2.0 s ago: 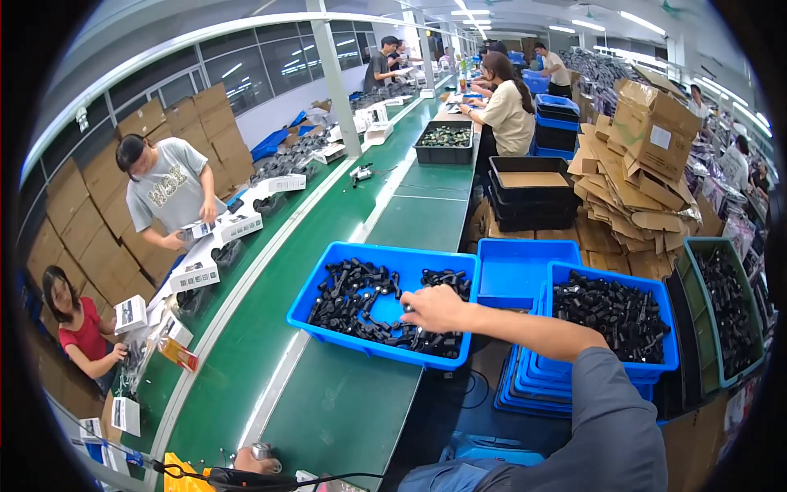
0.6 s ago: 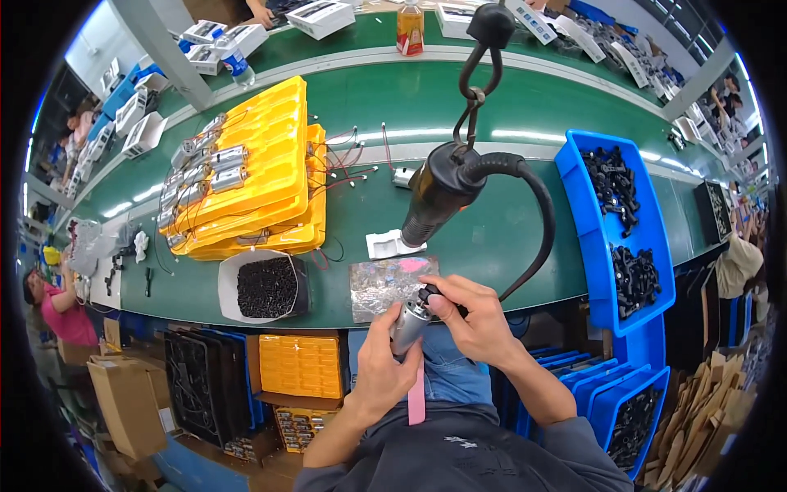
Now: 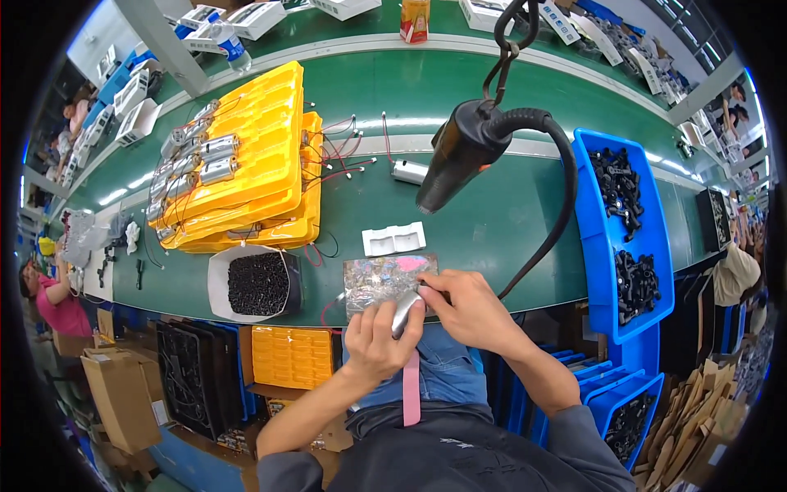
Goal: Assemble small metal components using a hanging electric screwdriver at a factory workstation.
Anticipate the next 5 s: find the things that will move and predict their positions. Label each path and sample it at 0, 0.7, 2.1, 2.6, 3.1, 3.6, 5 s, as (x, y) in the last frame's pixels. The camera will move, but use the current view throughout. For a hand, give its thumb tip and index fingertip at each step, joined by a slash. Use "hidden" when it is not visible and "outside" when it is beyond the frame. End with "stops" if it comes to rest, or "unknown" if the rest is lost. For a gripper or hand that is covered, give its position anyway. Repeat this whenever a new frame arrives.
black hanging electric screwdriver: (460, 154) (460, 154) (524, 198) (574, 244) (560, 267) (542, 272) (549, 277)
silver cylindrical motor with wires: (405, 312) (413, 268) (409, 254) stops
black plastic crank arm: (429, 289) (414, 240) (425, 224) stops
left hand: (403, 315)/(415, 298) (409, 292)/(397, 255) (275, 282)/(260, 274) (271, 266)/(264, 267) (276, 259)/(272, 261) (436, 307)/(435, 299) (448, 300)/(446, 290)
right hand: (428, 285)/(422, 273) (418, 243)/(411, 233) (468, 232)/(473, 188) (529, 262)/(533, 202) (509, 286)/(525, 227) (460, 295)/(473, 251) (478, 292)/(503, 246)

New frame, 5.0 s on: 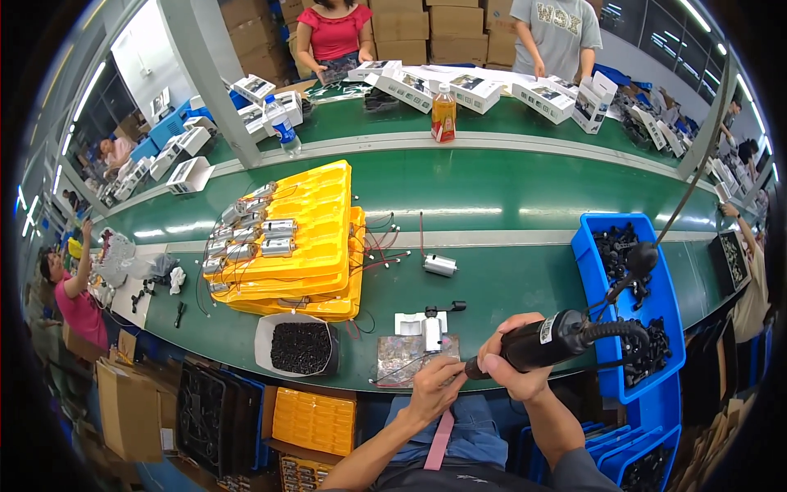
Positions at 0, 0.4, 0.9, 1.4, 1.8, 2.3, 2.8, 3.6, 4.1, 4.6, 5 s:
black hanging electric screwdriver: (535, 344) (536, 344) (527, 347) (519, 343) (517, 339) (495, 320) (489, 324) (445, 244) (451, 254) (446, 254) (435, 272)
left hand: (465, 373)/(464, 364) (467, 374)/(467, 363) (466, 371)/(464, 361) (467, 370)/(464, 362) (466, 372)/(463, 364) (455, 354)/(449, 351) (452, 354)/(445, 352) (419, 322)/(432, 305) (420, 327)/(429, 312) (438, 355)/(434, 303) (439, 355)/(432, 300)
right hand: (485, 360)/(505, 324) (486, 357)/(507, 324) (478, 359)/(498, 326) (473, 356)/(491, 323) (472, 354)/(488, 319) (451, 331)/(468, 298) (446, 331)/(461, 300) (417, 264)/(425, 247) (418, 276)/(426, 252) (417, 272)/(423, 269) (415, 283)/(420, 276)

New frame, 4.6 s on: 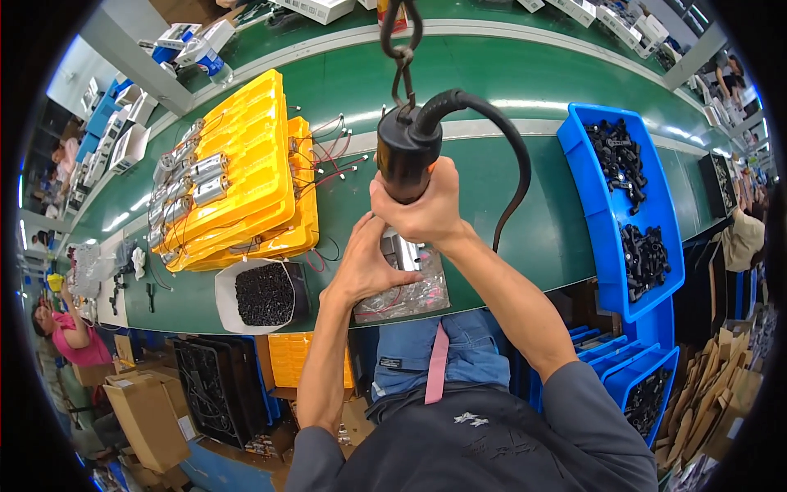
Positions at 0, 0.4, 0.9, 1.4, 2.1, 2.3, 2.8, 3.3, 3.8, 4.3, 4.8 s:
black hanging electric screwdriver: (407, 155) (396, 179) (583, 243) (619, 248) (511, 202) (477, 193) (359, 160) stops
silver cylindrical motor with wires: (407, 253) (413, 259) (413, 240) (470, 189) (478, 182) stops
silver cylindrical motor with wires: (404, 168) (404, 168) (404, 168) (404, 168) (401, 165) (368, 127) (282, 303) (394, 337) (429, 321) (408, 334) (408, 326)
black plastic crank arm: hidden hidden (428, 220) (483, 167) (487, 154) stops
black plastic crank arm: hidden hidden hidden hidden hidden hidden hidden (678, 200) (465, 295) (436, 292) (420, 290)
left hand: (418, 277)/(403, 215) (419, 276)/(401, 211) (424, 252)/(394, 221) (476, 192)/(452, 165) (392, 178)/(388, 157) (387, 139)/(371, 131) (279, 303)/(282, 273) (408, 336)/(393, 323) (439, 327)/(425, 312) (427, 340)/(399, 318) (427, 334)/(403, 312)
right hand: (372, 183)/(380, 178) (372, 199)/(377, 189) (528, 240)/(549, 200) (557, 248)/(580, 211) (486, 227)/(505, 175) (480, 283)/(504, 225) (611, 229)/(615, 214) (672, 208)/(674, 195) (473, 308)/(459, 287) (433, 302)/(421, 268) (438, 293)/(417, 270)

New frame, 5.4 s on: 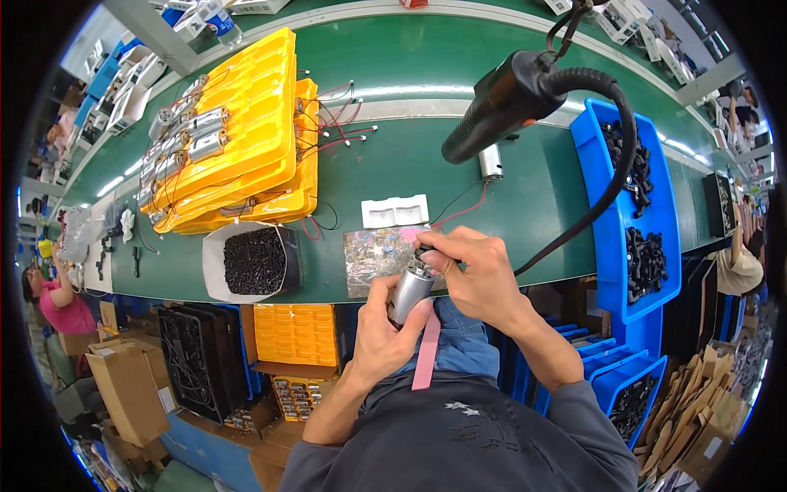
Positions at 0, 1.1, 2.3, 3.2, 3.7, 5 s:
black hanging electric screwdriver: (502, 107) (502, 107) (549, 179) (541, 234) (540, 245) (420, 120)
silver cylindrical motor with wires: (411, 294) (404, 215) (408, 225) stops
black plastic crank arm: (430, 253) (407, 190) (423, 195) (423, 195) (423, 195) hidden
left hand: (426, 304)/(406, 283) (421, 235)/(398, 223) (269, 264)/(262, 260) (430, 260)/(427, 251) (427, 265)/(426, 255) (397, 214)/(403, 201)
right hand: (432, 258)/(424, 236) (407, 190)/(404, 183) (490, 195)/(512, 142) (478, 246)/(505, 199) (472, 258)/(495, 210) (384, 143)/(390, 116)

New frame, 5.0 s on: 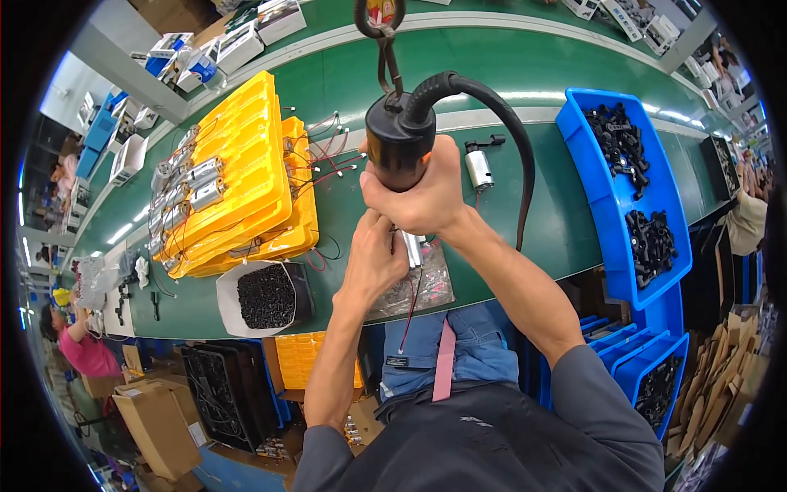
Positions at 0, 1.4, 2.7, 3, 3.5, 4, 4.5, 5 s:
black hanging electric screwdriver: (400, 145) (582, 189) (521, 202) (443, 179) stops
silver cylindrical motor with wires: (412, 250) (416, 231) (453, 172) stops
silver cylindrical motor with wires: (204, 171) (204, 171) (216, 167) (213, 171) (203, 171) (143, 223) (425, 307) (436, 327)
black plastic crank arm: hidden (430, 210) (457, 145) stops
black plastic crank arm: hidden hidden hidden hidden hidden hidden (637, 225) (650, 245)
left hand: (396, 236)/(401, 223) (423, 255)/(396, 208) (237, 172)/(227, 157) (229, 168)/(212, 161) (228, 171)/(205, 161) (164, 209)/(163, 218) (446, 302)/(436, 305) (472, 330)/(455, 319)
right hand: (367, 174)/(368, 148) (534, 193)/(551, 150) (484, 233)/(493, 170) (561, 343)/(554, 316) (630, 218)/(640, 204) (635, 236)/(636, 225) (634, 233)/(638, 227) (649, 250)/(651, 238)

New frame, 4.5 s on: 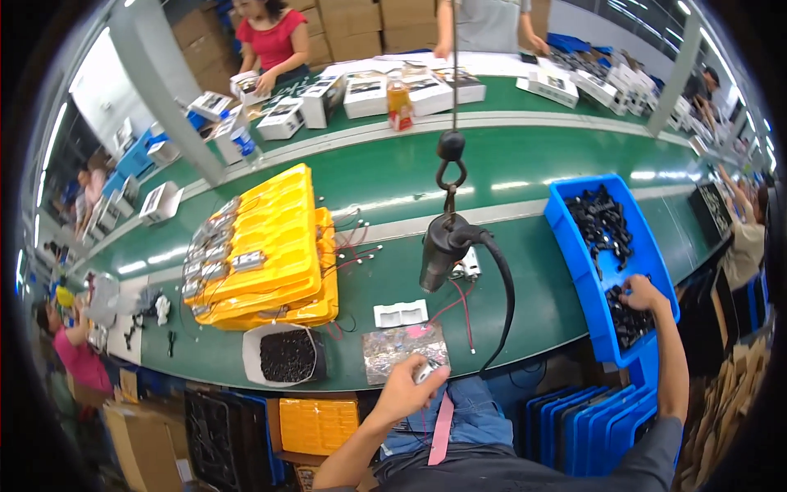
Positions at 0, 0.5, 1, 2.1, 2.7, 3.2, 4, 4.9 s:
silver cylindrical motor with wires: (425, 371) (431, 387) (437, 395) (407, 366) (405, 366) (409, 371) (404, 318) (412, 325)
black plastic crank arm: (625, 292) (623, 305) (472, 390) (434, 342) (426, 341) (432, 346) hidden (413, 301)
left hand: (444, 369)/(435, 373) (465, 390)/(450, 382) (464, 401)/(450, 393) (422, 377)/(419, 361) (416, 367)/(429, 365) (422, 373)/(430, 365) (429, 329)/(411, 323) (294, 362)/(286, 359)
right hand: (623, 299)/(626, 293) (623, 310)/(623, 299) (481, 398)/(475, 386) (424, 343)/(418, 329) (426, 345)/(421, 330) (427, 350)/(420, 337) (414, 301)/(412, 299) (410, 271)/(418, 232)

